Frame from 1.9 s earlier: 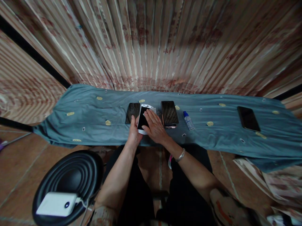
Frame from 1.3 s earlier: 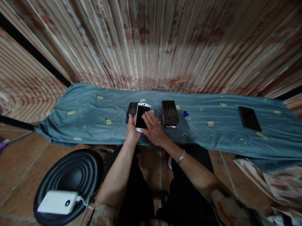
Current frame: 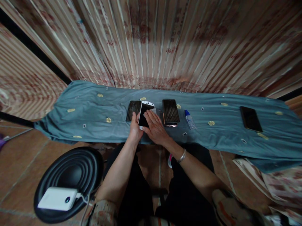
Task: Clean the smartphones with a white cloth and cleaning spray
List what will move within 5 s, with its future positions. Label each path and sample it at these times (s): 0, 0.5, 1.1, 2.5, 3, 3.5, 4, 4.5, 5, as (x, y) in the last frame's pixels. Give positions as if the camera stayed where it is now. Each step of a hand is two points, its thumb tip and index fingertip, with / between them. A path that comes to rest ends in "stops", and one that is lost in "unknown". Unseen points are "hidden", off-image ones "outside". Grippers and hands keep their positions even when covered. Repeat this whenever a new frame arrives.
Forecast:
white smartphone: (146, 116) (146, 115) (146, 115) (140, 113) (137, 111) (136, 111) (139, 112) (146, 114) (148, 115)
small white cloth: hidden (151, 113) (149, 115) (144, 118) (145, 119) (147, 117) (149, 115) (151, 113) (155, 117)
left hand: (134, 112)/(145, 111) (134, 111)/(145, 110) (135, 112)/(145, 112) (129, 111)/(139, 109) (124, 109)/(135, 107) (124, 109)/(133, 106) (132, 111)/(137, 107) (140, 112)/(145, 110) (142, 114)/(144, 112)

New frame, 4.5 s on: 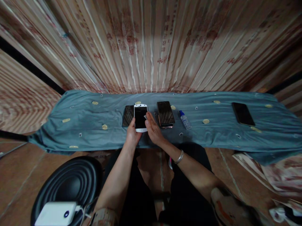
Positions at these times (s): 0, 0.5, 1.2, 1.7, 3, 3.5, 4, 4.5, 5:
white smartphone: (141, 118) (144, 119) (144, 119) (143, 118) (146, 123) (147, 124) (146, 124) stops
small white cloth: (146, 117) (150, 120) (151, 122) (149, 119) (146, 112) stops
left hand: (135, 117)/(140, 115) (138, 119)/(140, 116) (143, 119)/(137, 114) (149, 122)/(141, 115) (145, 119)/(149, 119) (145, 118)/(150, 117) (143, 118)/(150, 118) (142, 118)/(148, 117) (140, 118)/(147, 116)
right hand: (145, 121)/(145, 112) (151, 118)/(147, 114) (149, 119)/(148, 117) (148, 118)/(146, 115) (145, 120)/(143, 109) stops

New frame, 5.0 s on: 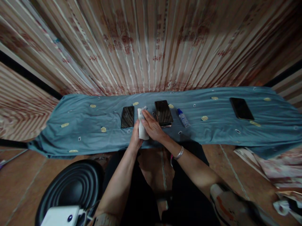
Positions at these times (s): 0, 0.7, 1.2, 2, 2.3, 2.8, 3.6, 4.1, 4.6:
white smartphone: (143, 124) (141, 124) (141, 124) (139, 123) (140, 123) (139, 122) (141, 123) (139, 123) (137, 122)
small white cloth: (143, 114) (144, 114) (144, 114) (140, 118) (141, 118) (138, 121) (140, 119) (138, 120) (137, 122)
left hand: (138, 119)/(145, 117) (136, 120)/(142, 116) (135, 120)/(142, 116) (133, 118)/(140, 115) (136, 119)/(142, 116) (134, 119)/(141, 115) (136, 119)/(143, 115) (133, 120)/(142, 115) (131, 119)/(140, 116)
right hand: (142, 120)/(140, 111) (142, 120)/(141, 111) (142, 120)/(142, 112) (139, 127)/(137, 116) (140, 125)/(137, 115) (138, 127)/(135, 117) (140, 125)/(137, 115) (138, 128)/(134, 118) (136, 130)/(132, 121)

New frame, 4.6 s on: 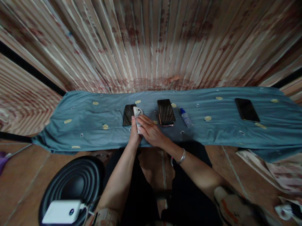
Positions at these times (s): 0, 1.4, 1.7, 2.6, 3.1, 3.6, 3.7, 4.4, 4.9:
white smartphone: (139, 121) (137, 120) (137, 120) (134, 119) stops
small white cloth: (139, 120) (138, 122) (138, 122) (136, 124) (135, 125) (135, 125) (135, 125) (138, 123) (138, 122)
left hand: (133, 117)/(142, 114) (132, 116)/(142, 114) (132, 116)/(142, 114) (129, 117)/(139, 114) (128, 117)/(140, 116) stops
right hand: (138, 128)/(134, 119) (139, 128)/(133, 121) (138, 129)/(132, 122) (138, 130)/(131, 126) (137, 131)/(130, 128) (137, 132)/(130, 128) (137, 131)/(131, 128) (138, 130)/(132, 125) (138, 130)/(133, 124)

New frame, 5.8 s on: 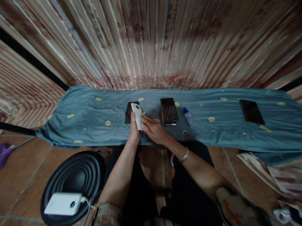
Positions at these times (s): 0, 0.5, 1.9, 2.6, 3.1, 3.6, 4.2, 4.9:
white smartphone: (138, 117) (138, 117) (137, 116) (143, 120) (145, 121) (140, 119) (137, 118) (137, 118)
small white cloth: (143, 117) (143, 118) (143, 118) (146, 112) (148, 110) (144, 116) (143, 118) (142, 119)
left hand: (132, 112)/(141, 110) (132, 113)/(141, 110) (131, 113)/(140, 110) (137, 115)/(145, 111) (139, 116)/(145, 113) (134, 114)/(142, 111) (131, 113)/(140, 111) (130, 113)/(139, 111)
right hand: (141, 126)/(138, 119) (141, 126)/(138, 118) (142, 125)/(139, 119) (143, 118)/(142, 111) (145, 114)/(145, 107) (142, 120)/(141, 112) (143, 123)/(138, 117) (144, 125)/(138, 123)

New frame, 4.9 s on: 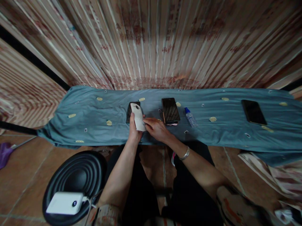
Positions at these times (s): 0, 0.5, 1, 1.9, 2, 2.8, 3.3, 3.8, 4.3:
white smartphone: (138, 117) (137, 117) (134, 118) stops
left hand: (131, 113)/(141, 111) (130, 114)/(140, 111) (127, 115)/(136, 113) (125, 116)/(133, 114) (126, 117)/(134, 115) (125, 117)/(134, 116) (123, 116)/(133, 112) stops
right hand: (146, 125)/(140, 123) (144, 126)/(140, 126) (144, 129)/(140, 129) (140, 131)/(137, 132) (140, 131)/(136, 131) (137, 132)/(134, 131) (140, 131)/(136, 127) (142, 128)/(139, 125) (142, 128)/(139, 127)

